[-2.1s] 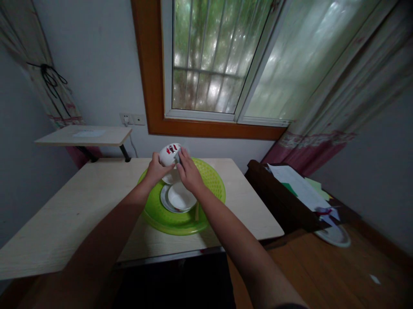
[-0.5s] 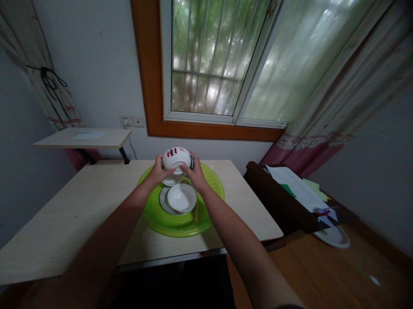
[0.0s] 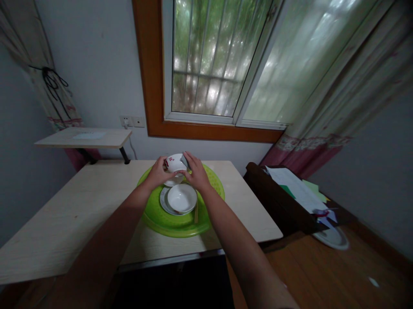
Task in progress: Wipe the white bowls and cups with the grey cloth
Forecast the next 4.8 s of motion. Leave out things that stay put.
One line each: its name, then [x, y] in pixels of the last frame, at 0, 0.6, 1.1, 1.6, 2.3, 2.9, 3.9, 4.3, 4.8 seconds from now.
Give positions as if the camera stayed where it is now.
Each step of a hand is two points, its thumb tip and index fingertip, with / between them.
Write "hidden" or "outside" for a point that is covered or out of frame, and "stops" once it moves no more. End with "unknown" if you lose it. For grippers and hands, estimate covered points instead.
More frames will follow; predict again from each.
grey cloth: [185, 161] [183, 168] [194, 188] [194, 188] [194, 188] [191, 186] [180, 169] stops
left hand: [177, 174]/[170, 160] [174, 168]/[163, 158] [175, 177]/[174, 165] [168, 165]/[168, 155] [163, 158]/[166, 159] stops
right hand: [180, 171]/[183, 154] [193, 160]/[187, 158] [196, 158]/[186, 165] [190, 170]/[191, 157] [189, 162]/[185, 164] [185, 178]/[189, 179] [186, 164]/[184, 166] [171, 179]/[170, 178] [170, 177]/[174, 178]

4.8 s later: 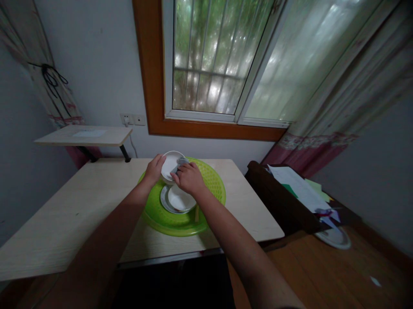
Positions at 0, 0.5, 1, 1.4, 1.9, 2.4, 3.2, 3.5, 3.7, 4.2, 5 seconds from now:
grey cloth: [180, 165] [168, 174] [172, 166] [166, 171] [173, 167] [167, 168] [177, 162] [176, 166] [170, 173] [176, 163] [172, 170]
right hand: [171, 175]/[175, 176] [164, 187]/[163, 173] [165, 182]/[174, 166] [163, 189]/[165, 174] [165, 186]/[171, 166] [164, 185]/[166, 169] [166, 182]/[173, 165] [167, 180]/[175, 173] [165, 183]/[171, 177] [166, 185]/[170, 165] [172, 179]/[172, 174]

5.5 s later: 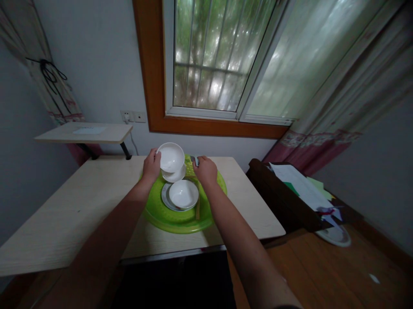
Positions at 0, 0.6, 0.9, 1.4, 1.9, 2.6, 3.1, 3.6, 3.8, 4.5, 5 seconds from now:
white patterned bowl: [170, 158] [173, 164] [173, 166] [173, 168] [173, 169] [173, 169] hidden hidden hidden hidden hidden
white patterned bowl: [184, 194] [184, 194] [183, 195] [180, 198] [177, 180] [184, 165] [180, 164] [177, 165] [178, 167] [174, 161] [176, 166]
grey cloth: [195, 160] [190, 179] [189, 179] [184, 181] [189, 167] [199, 159] [197, 158] [200, 165] [198, 159] [184, 162] [177, 168]
left hand: [159, 153]/[161, 151] [163, 158]/[165, 159] [164, 158]/[164, 159] [165, 159]/[165, 162] [165, 163]/[165, 166] [173, 159]/[174, 163] [169, 157]/[173, 157] [167, 157]/[169, 156] [170, 159]/[170, 157] [164, 155]/[162, 153] [170, 160]/[167, 156]
right hand: [194, 161]/[196, 162] [189, 187]/[191, 183] [190, 187]/[189, 183] [182, 188]/[179, 183] [183, 171]/[182, 170] [196, 160]/[196, 162] [193, 158]/[193, 163] [202, 154]/[199, 159] [201, 154]/[204, 152] [189, 164]/[194, 152] [183, 172]/[175, 164]

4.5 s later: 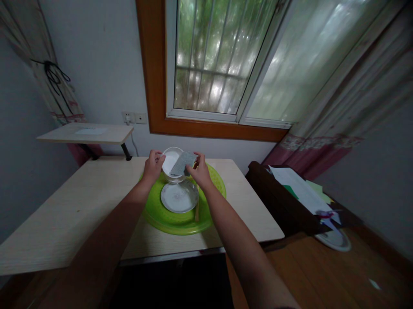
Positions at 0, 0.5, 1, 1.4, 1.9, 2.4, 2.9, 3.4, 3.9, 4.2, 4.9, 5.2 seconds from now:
grey cloth: [183, 164] [177, 170] [177, 170] [180, 167] [169, 167] [178, 160] [169, 165] [179, 160] [172, 169] [171, 163] [175, 171] [173, 170]
right hand: [188, 166]/[194, 153] [183, 174]/[175, 166] [183, 170]/[185, 168] [182, 167]/[183, 166] [167, 184]/[163, 175] [167, 182]/[172, 165] [166, 185]/[164, 174] [166, 182]/[172, 163] [166, 181]/[169, 175] [164, 186]/[164, 169] [167, 181]/[173, 177] [166, 183]/[166, 167]

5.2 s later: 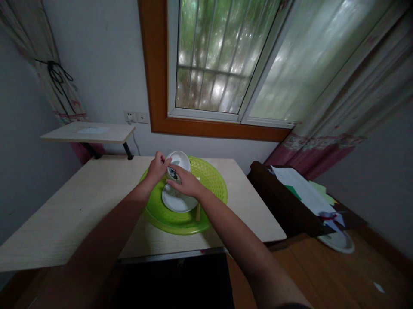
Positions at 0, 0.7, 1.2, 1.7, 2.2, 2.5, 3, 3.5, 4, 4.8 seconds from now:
grey cloth: [174, 169] [178, 162] [176, 169] [173, 167] [175, 167] [175, 167] [173, 166] [173, 165] [176, 165] [179, 160]
right hand: [167, 182]/[168, 166] [167, 182]/[172, 167] [167, 180]/[174, 177] [167, 179]/[165, 166] [168, 177]/[170, 179] [167, 179]/[173, 175] [170, 179]/[167, 171] [165, 182]/[168, 173] [166, 181]/[172, 173] [167, 182]/[169, 165]

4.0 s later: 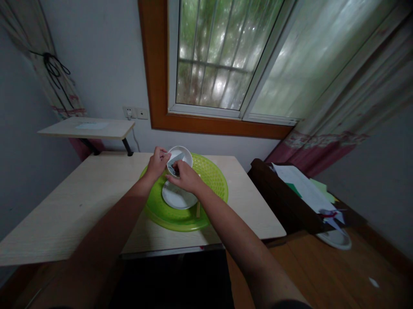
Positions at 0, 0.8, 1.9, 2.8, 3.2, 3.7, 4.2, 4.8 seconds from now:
right hand: [167, 177]/[172, 169] [168, 179]/[170, 162] [167, 180]/[167, 163] [169, 177]/[169, 170] [170, 175]/[172, 161] [172, 172]/[174, 173] [178, 166]/[173, 173] [174, 169]/[173, 166]

